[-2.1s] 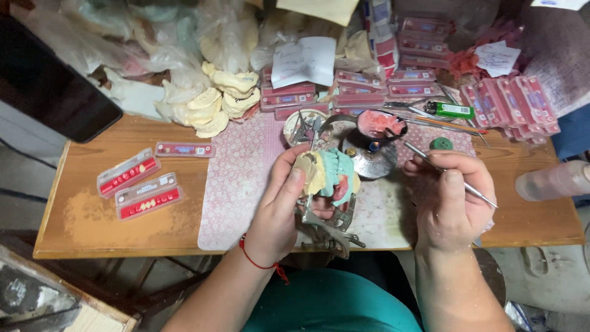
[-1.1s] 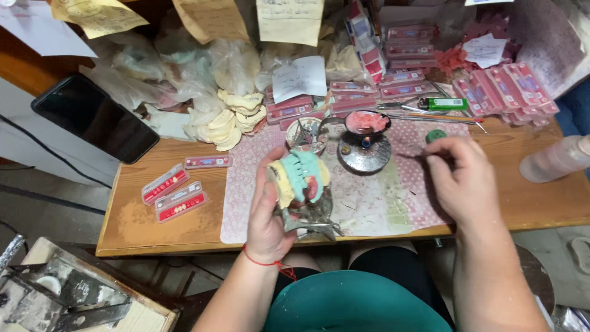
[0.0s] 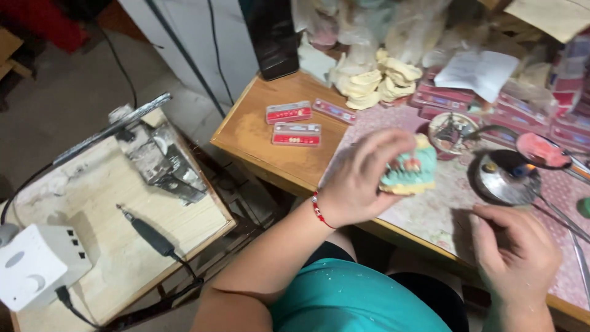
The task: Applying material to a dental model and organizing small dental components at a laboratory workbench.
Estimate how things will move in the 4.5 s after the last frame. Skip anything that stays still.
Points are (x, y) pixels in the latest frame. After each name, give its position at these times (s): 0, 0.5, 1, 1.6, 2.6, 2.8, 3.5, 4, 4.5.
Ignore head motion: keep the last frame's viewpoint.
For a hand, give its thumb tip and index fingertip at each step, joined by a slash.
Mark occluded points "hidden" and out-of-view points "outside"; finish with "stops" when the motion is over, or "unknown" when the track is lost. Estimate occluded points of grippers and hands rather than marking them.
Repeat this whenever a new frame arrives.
dental model on metal articulator: (407, 170) (396, 168) (397, 176) stops
clear and red denture tooth case: (334, 111) (334, 111) (334, 111) (338, 115) (274, 158) (273, 157) (281, 159) (283, 161) (288, 152)
left hand: (416, 192)/(408, 142) (393, 172)/(413, 163) (387, 199)/(418, 191) (326, 119)/(340, 103) (274, 171)/(274, 150) (276, 170)/(274, 150) (282, 173)/(279, 141) (282, 173)/(278, 153) (279, 134)/(278, 127)
right hand: (479, 212)/(479, 213) (478, 213)/(478, 212) (479, 216)/(479, 214) (480, 222)/(481, 215) (273, 195)/(295, 168) (277, 181)/(291, 154) (301, 149)/(301, 145) (307, 153)/(299, 149) (303, 170)/(298, 150)

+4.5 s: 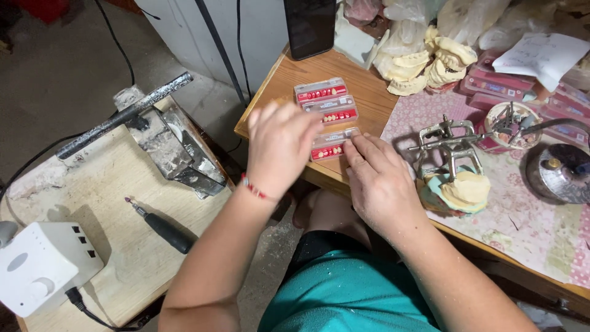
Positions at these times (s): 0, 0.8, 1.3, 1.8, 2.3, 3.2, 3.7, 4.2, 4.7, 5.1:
clear and red denture tooth case: (333, 146) (328, 148) (328, 148) (328, 148) (328, 148) (352, 145) (351, 140) stops
clear and red denture tooth case: (334, 112) (339, 112) (339, 114) (341, 115) (347, 114) (359, 114) stops
left hand: (323, 126)/(322, 118) (331, 116)/(329, 116) (328, 113)/(327, 114) (327, 131)/(324, 126) (333, 129)/(331, 123) (345, 150)/(345, 150) (341, 154)/(335, 154) (342, 147)/(334, 149) (345, 142)/(340, 149) (348, 154)/(343, 157)
right hand: (348, 166)/(344, 144) (332, 157)/(340, 122) (338, 156)/(340, 123) (341, 157)/(341, 124) (349, 159)/(346, 120) (362, 159)/(356, 150) stops

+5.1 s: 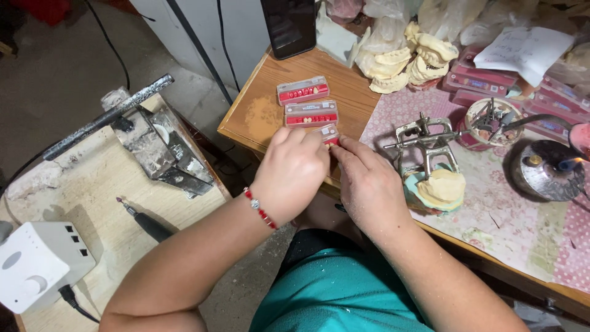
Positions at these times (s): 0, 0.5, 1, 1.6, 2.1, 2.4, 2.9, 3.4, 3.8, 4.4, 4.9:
clear and red denture tooth case: (327, 136) (301, 146) (301, 146) (301, 146) (301, 146) (311, 141) stops
left hand: (325, 153)/(320, 156) (299, 115)/(298, 118) (302, 112)/(298, 115) (293, 120)/(295, 122) (300, 119)/(296, 116) (297, 133)/(296, 133) (298, 153)/(294, 149) (301, 155)/(302, 144) (297, 141)/(290, 146) (301, 147)/(296, 147) (298, 156)/(294, 156)
right hand: (342, 158)/(333, 148) (313, 150)/(320, 117) (310, 150)/(320, 118) (318, 151)/(319, 119) (318, 151)/(319, 116) (330, 159)/(318, 144) (329, 166)/(318, 151) stops

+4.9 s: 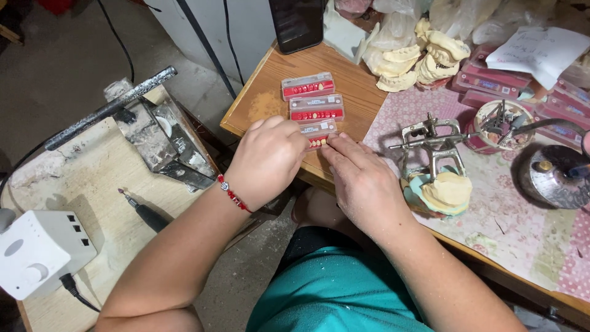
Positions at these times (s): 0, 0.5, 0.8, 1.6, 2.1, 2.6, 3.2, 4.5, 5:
clear and red denture tooth case: (317, 136) (309, 139) (310, 139) (339, 132) (339, 132) (339, 132) (320, 142) (317, 149) (318, 148)
clear and red denture tooth case: (316, 109) (316, 109) (313, 111) (291, 165) outside outside hidden hidden hidden
left hand: (302, 155)/(298, 154) (292, 128)/(297, 118) (292, 124)/(288, 119) (264, 180)/(258, 189) outside outside (324, 165)/(320, 141) (312, 166)/(310, 133) (313, 165)/(311, 135)
right hand: (334, 165)/(322, 149) (335, 165)/(326, 147) (334, 164)/(326, 147) (358, 220)/(356, 185) outside outside (415, 300)/(412, 283) (334, 167)/(335, 158) (332, 167)/(334, 157)

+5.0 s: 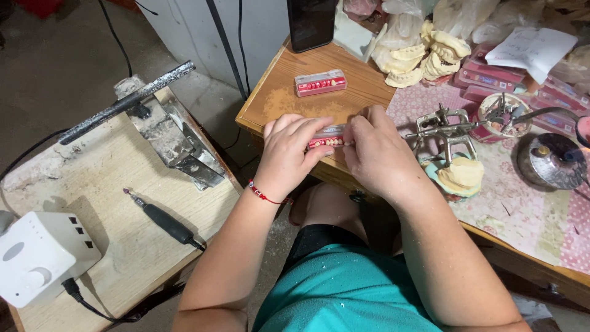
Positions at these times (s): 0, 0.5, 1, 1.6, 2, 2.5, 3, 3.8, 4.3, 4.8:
clear and red denture tooth case: (327, 139) (346, 109) (342, 106) stops
small ivory artificial tooth: (346, 142) (348, 149) (334, 241) (345, 323) outside (252, 307) (198, 284) (128, 255) (177, 283) (188, 283)
black rotary dental handpiece: (165, 220) (165, 220) (165, 220) (165, 220) (165, 220) (165, 220) (147, 218) (203, 226) (230, 251) (233, 250)
left hand: (332, 149)/(330, 120) (345, 121)/(345, 104) (333, 243)/(331, 232) (345, 326)/(343, 314) outside (239, 325)/(238, 315) (87, 265)/(90, 264) (129, 260)/(123, 259) (185, 285)/(172, 278) (193, 284)/(184, 280)
right hand: (349, 151)/(351, 141) (347, 153)/(348, 145) (337, 239)/(331, 234) outside/(346, 318) outside/(346, 325) (266, 299)/(263, 297) (145, 250)/(138, 209) (180, 261)/(163, 234) (180, 296)/(211, 271) (190, 291)/(219, 271)

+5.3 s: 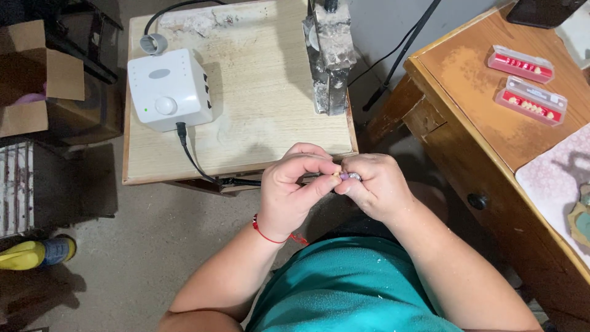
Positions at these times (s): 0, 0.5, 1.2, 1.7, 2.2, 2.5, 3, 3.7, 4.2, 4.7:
black rotary dental handpiece: (355, 177) (357, 175) (355, 176) (356, 177) (359, 174) (359, 174) (357, 175) (355, 176) (353, 176) (378, 168)
right hand: (331, 185)/(346, 184) (334, 179)/(349, 180) (335, 182)/(345, 185) (335, 179)/(348, 184) (336, 178)/(354, 179) (338, 178)/(355, 177) (337, 178)/(356, 178) (337, 178)/(348, 185) (337, 176)/(347, 182) (349, 172)/(346, 174)

